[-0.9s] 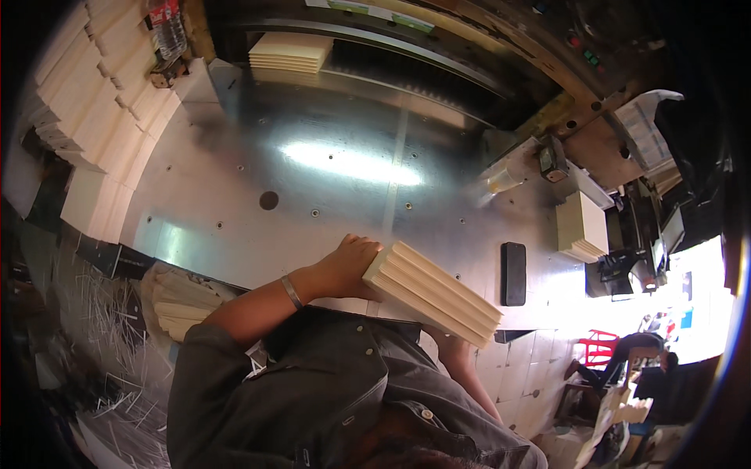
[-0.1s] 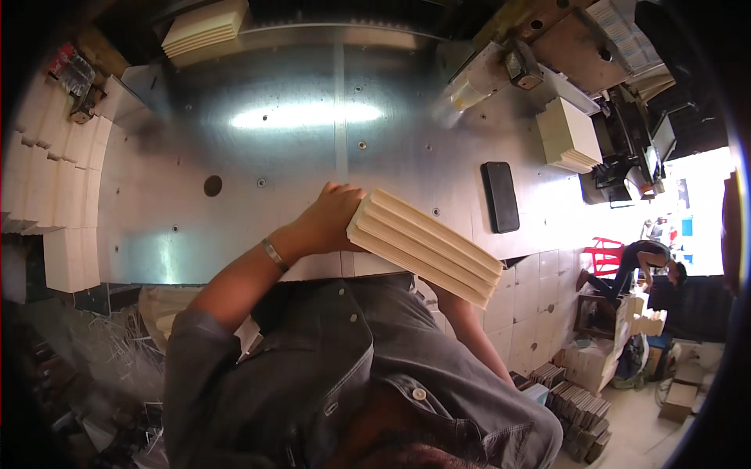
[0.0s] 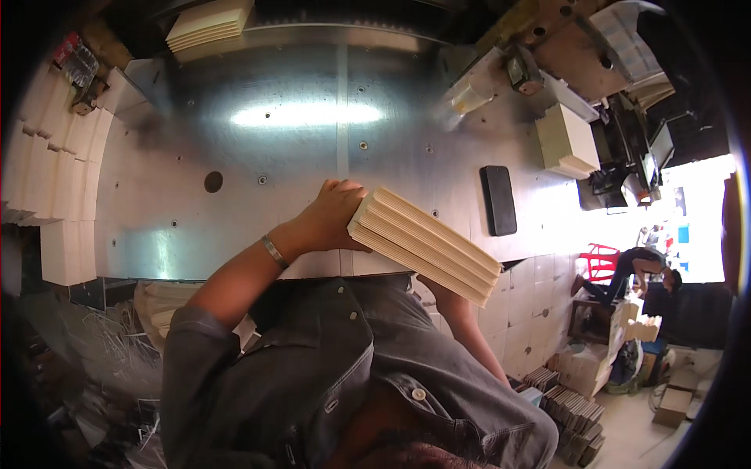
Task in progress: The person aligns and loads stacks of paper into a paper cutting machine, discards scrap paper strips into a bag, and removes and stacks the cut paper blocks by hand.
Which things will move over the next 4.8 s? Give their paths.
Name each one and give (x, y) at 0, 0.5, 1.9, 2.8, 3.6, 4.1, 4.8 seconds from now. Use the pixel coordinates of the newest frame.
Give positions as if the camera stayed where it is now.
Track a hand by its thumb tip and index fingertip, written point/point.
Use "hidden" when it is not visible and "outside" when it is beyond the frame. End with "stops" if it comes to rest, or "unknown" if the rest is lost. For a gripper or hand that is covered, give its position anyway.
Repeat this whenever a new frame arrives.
stack of cream paper booklets: (425, 245) (416, 233) (412, 234) (462, 200) (542, 113) (519, 79) (345, 56)
left hand: (366, 251)/(370, 200) (369, 245)/(374, 199) (379, 248)/(383, 203) (400, 194)/(401, 150) (481, 226)/(445, 137) (421, 227)/(379, 126) (316, 69)/(304, 74)
right hand: (421, 278)/(430, 261) (453, 274)/(462, 218) (432, 264)/(450, 223) (490, 232)/(489, 182) (558, 176)/(532, 116) (601, 188)/(587, 128) (400, 73)/(396, 73)

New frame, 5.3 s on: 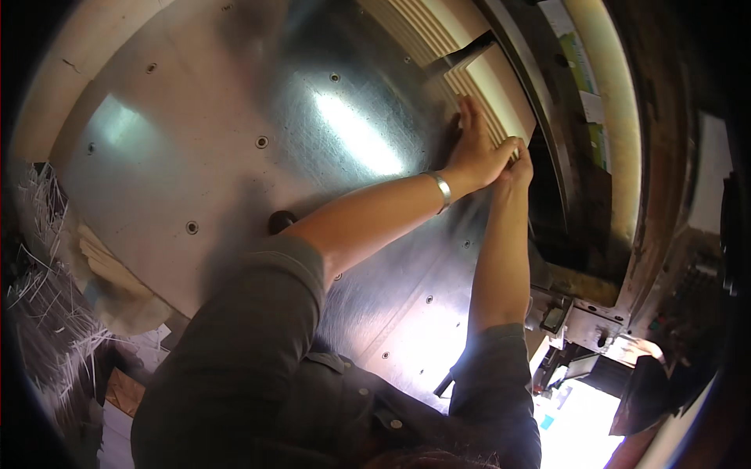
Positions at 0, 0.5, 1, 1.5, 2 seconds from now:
left hand: (511, 141)/(462, 95) (518, 128)/(477, 93) (516, 129)/(476, 92) (513, 141)/(486, 98) (517, 142)/(488, 99)

